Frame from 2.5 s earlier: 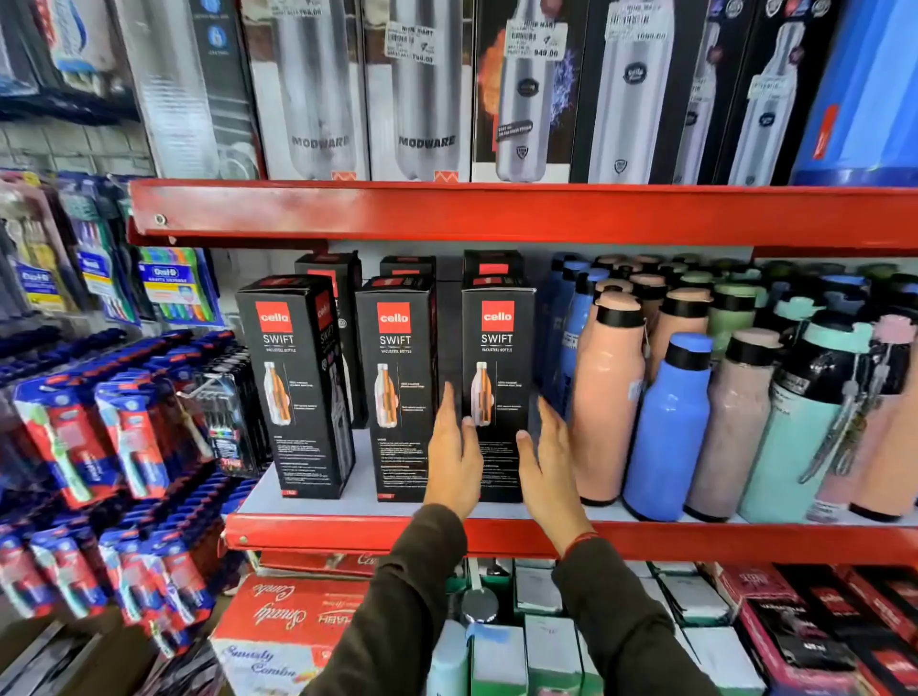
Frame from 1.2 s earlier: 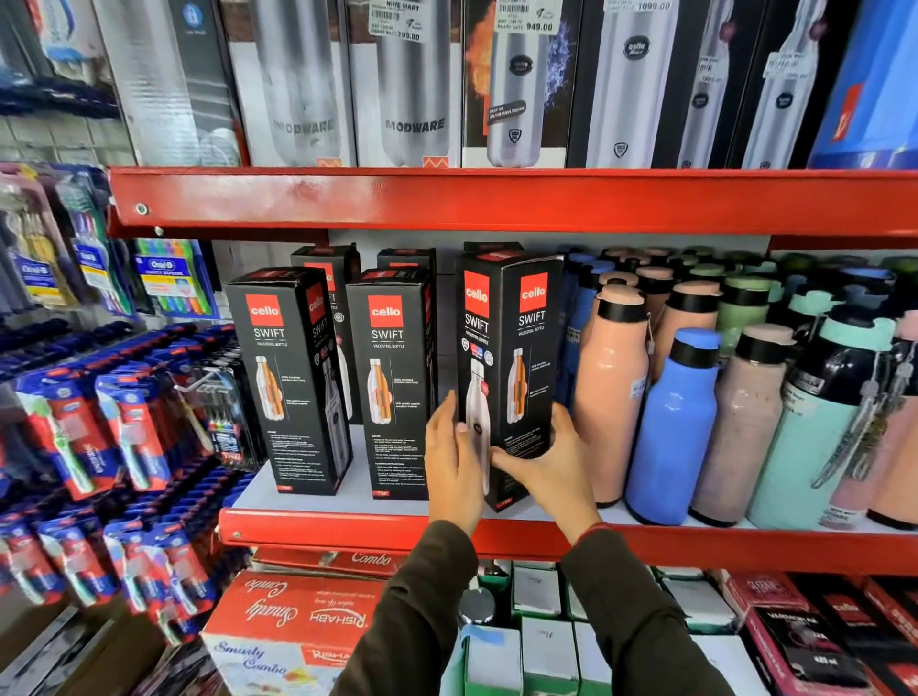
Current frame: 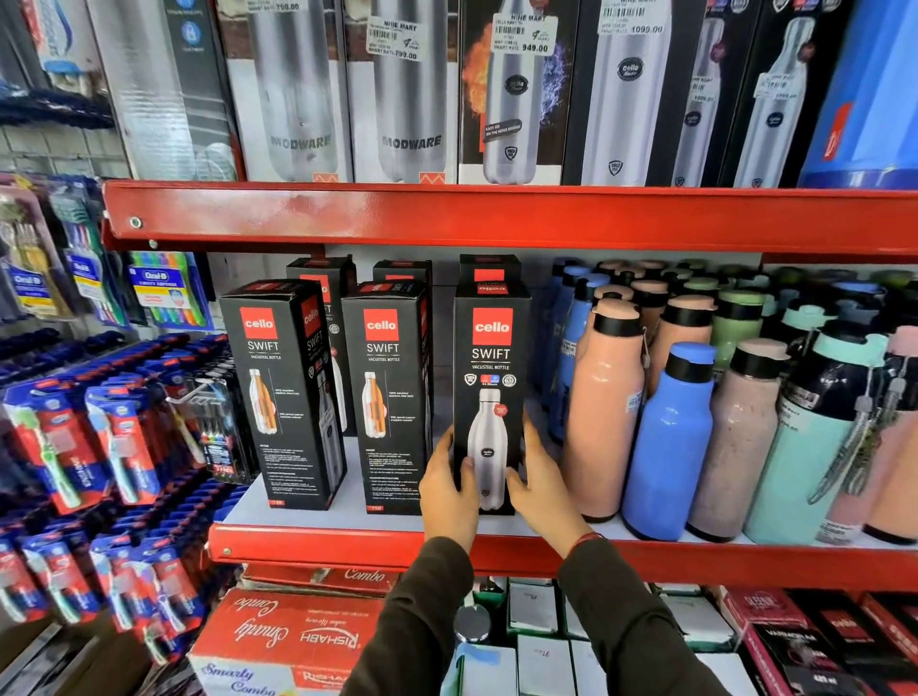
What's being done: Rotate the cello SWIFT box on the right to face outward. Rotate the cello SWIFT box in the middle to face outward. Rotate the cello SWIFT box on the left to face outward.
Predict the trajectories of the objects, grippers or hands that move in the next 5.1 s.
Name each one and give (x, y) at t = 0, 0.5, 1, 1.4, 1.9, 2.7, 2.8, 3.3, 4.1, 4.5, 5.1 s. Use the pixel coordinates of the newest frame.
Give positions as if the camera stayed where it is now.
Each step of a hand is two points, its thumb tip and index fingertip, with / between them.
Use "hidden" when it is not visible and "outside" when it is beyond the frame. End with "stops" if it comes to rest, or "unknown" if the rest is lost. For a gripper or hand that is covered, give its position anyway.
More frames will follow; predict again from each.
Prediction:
black cello SWIFT box: (389, 400) (389, 400) (389, 400) (389, 400) (391, 393) (376, 387) (380, 385) (381, 399) stops
left hand: (466, 459)/(452, 427) (463, 468)/(446, 433) (400, 470)/(389, 431) (359, 454)/(349, 426) (360, 450)/(359, 425) (325, 445)/(342, 427) (332, 449)/(337, 424) (352, 463)/(351, 438) (355, 465)/(352, 435) (326, 461)/(327, 437) (253, 441)/(244, 414)
right hand: (508, 471)/(512, 402) (512, 478)/(519, 450) (478, 482)/(475, 452) (415, 463)/(428, 426) (410, 463)/(426, 427) (355, 470)/(417, 416) (361, 471)/(420, 414) (398, 466)/(419, 412) (406, 464)/(421, 422) (400, 482)/(395, 445) (307, 474)/(331, 432)

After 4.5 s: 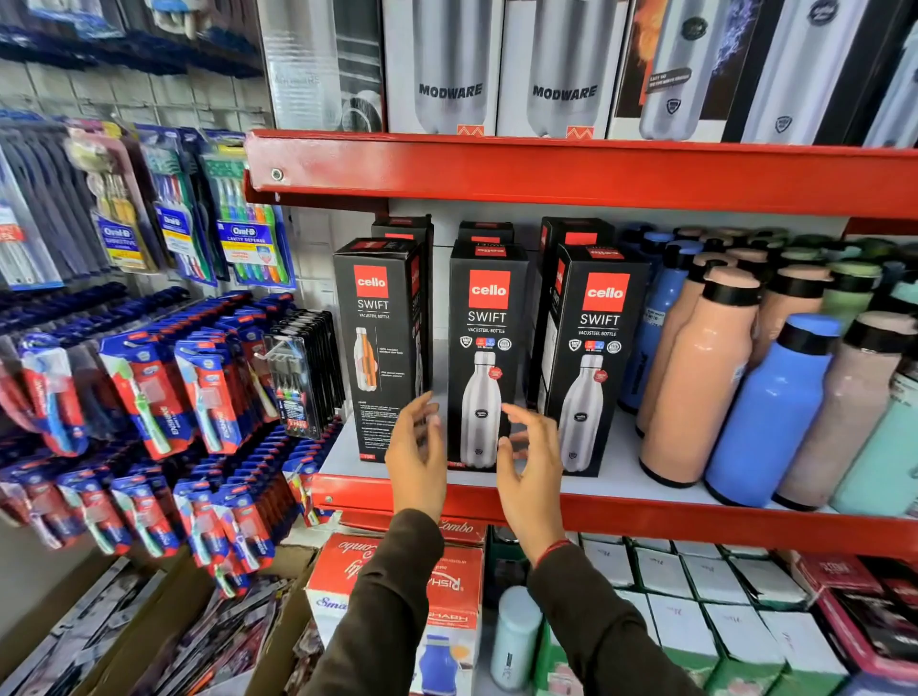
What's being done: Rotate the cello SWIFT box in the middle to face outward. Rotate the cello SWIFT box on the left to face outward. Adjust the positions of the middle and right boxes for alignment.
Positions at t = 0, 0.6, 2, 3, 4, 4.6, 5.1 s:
left hand: (433, 419)/(432, 396) (356, 397)/(343, 372) (340, 388)/(346, 368) (355, 405)/(354, 384) (343, 425)/(342, 407) (365, 424)/(360, 400) (448, 414)/(434, 391)
right hand: (505, 442)/(503, 406) (410, 431)/(428, 391) (362, 430)/(404, 371) (404, 423)/(420, 378) (400, 430)/(405, 399) (484, 426)/(485, 399) (503, 420)/(518, 399)

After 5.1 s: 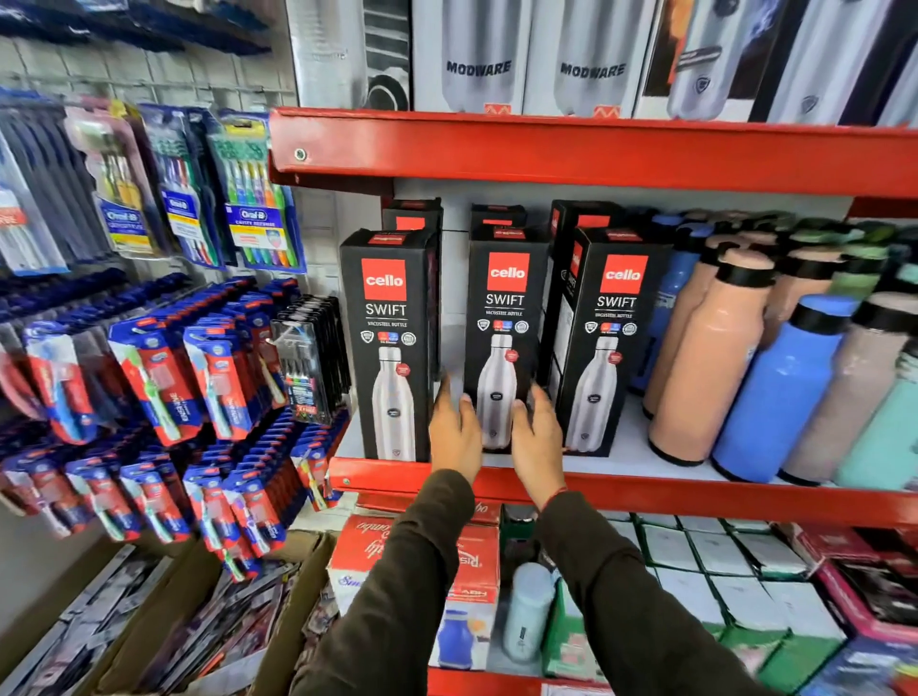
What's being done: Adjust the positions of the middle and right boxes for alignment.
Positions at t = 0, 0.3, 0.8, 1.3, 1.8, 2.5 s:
left hand: (466, 396)/(449, 375) (468, 397)/(466, 386) (467, 412)/(461, 398) (470, 419)/(458, 403) (584, 423)/(566, 377) (569, 409)/(562, 405)
right hand: (519, 402)/(532, 382) (519, 402)/(532, 385) (519, 418)/(525, 396) (526, 425)/(525, 401) (625, 408)/(641, 378) (626, 416)/(625, 401)

